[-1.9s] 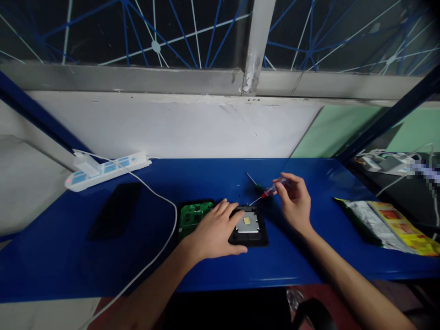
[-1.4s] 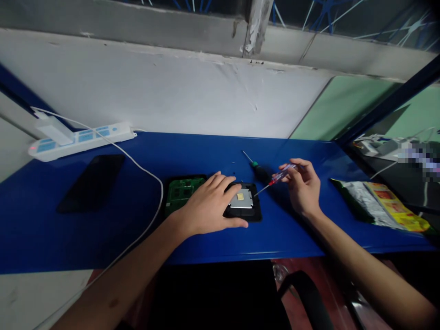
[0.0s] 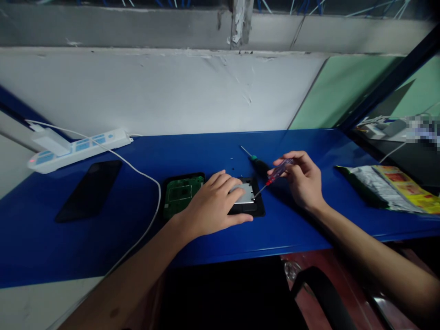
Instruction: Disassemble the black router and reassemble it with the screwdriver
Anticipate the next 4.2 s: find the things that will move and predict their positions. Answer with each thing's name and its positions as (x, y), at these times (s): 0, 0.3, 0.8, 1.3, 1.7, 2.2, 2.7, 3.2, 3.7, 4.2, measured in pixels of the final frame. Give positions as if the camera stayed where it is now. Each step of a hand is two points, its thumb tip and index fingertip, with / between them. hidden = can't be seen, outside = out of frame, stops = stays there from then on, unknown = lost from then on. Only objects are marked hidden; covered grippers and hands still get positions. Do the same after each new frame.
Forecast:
left hand: (253, 219)/(245, 195) (255, 222)/(247, 200) (253, 223)/(251, 201) (253, 222)/(250, 201) (253, 223)/(251, 201) (252, 220)/(250, 203) (252, 220)/(251, 203) (252, 216)/(250, 200) (252, 206)/(245, 200) (247, 195)/(244, 197)
right hand: (284, 161)/(285, 158) (284, 163)/(285, 158) (284, 162)/(285, 157) (285, 162)/(286, 157) (288, 163)/(290, 160) (291, 173)/(294, 165) (284, 179)/(285, 168) (292, 169)/(293, 162) stops

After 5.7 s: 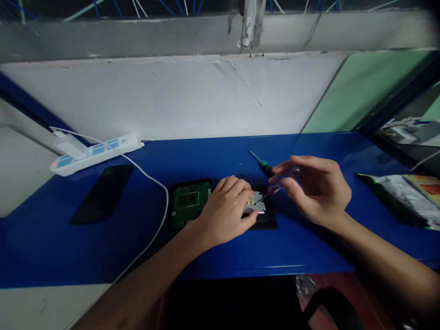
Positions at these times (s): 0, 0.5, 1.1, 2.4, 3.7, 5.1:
left hand: (256, 208)/(254, 202) (255, 229)/(246, 190) (249, 243)/(247, 190) (249, 237)/(246, 189) stops
right hand: (282, 185)/(296, 160) (286, 181)/(293, 163) (290, 185)/(288, 163) (278, 193)/(279, 171) (276, 190)/(279, 175) (276, 190)/(280, 174)

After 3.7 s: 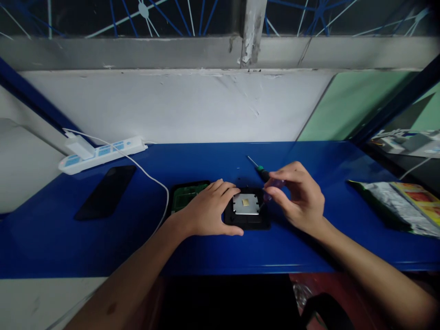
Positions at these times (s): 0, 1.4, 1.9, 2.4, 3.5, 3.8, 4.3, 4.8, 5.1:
right hand: (268, 191)/(270, 176) (268, 190)/(271, 176) (280, 187)/(271, 172) (266, 191)/(268, 176) (284, 186)/(271, 170) (273, 188)/(272, 170) (276, 187)/(272, 166) (281, 187)/(270, 176) (276, 187)/(269, 173)

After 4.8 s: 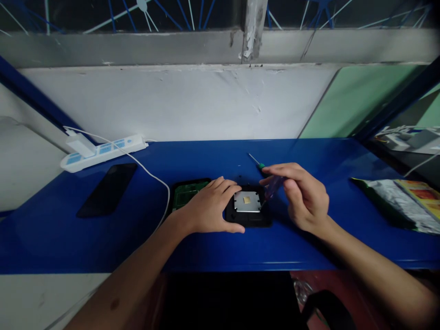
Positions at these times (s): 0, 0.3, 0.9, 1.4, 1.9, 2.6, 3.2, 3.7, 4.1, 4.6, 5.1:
screwdriver with translucent purple and red handle: (270, 190) (269, 190) (268, 192) (270, 189) (267, 167) (265, 169) (266, 175) (262, 181) stops
left hand: (244, 235)/(242, 190) (244, 234)/(243, 191) (244, 234)/(243, 191) (247, 234)/(243, 189) (245, 236)/(241, 189) (244, 234)/(240, 194) (245, 235)/(236, 192) (244, 234)/(237, 194) (243, 233)/(237, 200) (243, 232)/(237, 203) (242, 231)/(237, 204)
right hand: (284, 185)/(272, 173) (278, 185)/(271, 171) (268, 190)/(268, 178) (274, 184)/(274, 166) (269, 168)/(282, 161) (267, 169)/(280, 161) (275, 166)/(287, 160) (268, 171)/(278, 164) stops

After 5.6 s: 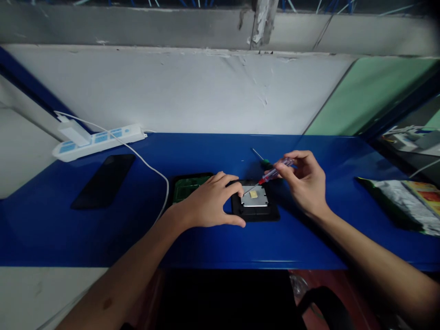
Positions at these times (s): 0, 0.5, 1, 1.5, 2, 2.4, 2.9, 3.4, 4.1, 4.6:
screwdriver with translucent purple and red handle: (268, 176) (269, 179) (268, 179) (247, 174) (246, 175) (250, 175) stops
left hand: (245, 229)/(240, 201) (245, 229)/(240, 201) (245, 230)/(240, 200) (247, 231)/(241, 195) (247, 229)/(245, 189) stops
right hand: (276, 165)/(287, 159) (276, 171)/(288, 162) (275, 175)/(286, 163) (250, 177)/(239, 157) (253, 177)/(248, 150) (248, 178)/(250, 155) (250, 180)/(251, 160) (251, 180)/(250, 153) (255, 177)/(254, 158) (251, 178)/(251, 158)

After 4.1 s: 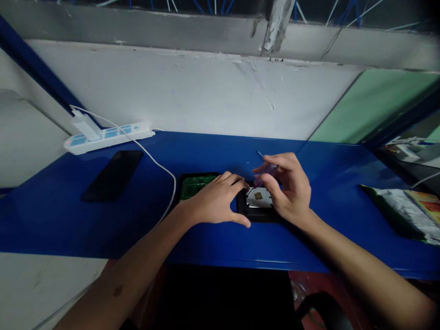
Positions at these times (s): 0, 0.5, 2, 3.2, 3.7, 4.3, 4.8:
right hand: (264, 177)/(265, 159) (260, 178)/(262, 158) (263, 177)/(265, 161) (271, 174)/(264, 154) (264, 179)/(263, 161) (269, 175)/(266, 151) (268, 175)/(266, 149)

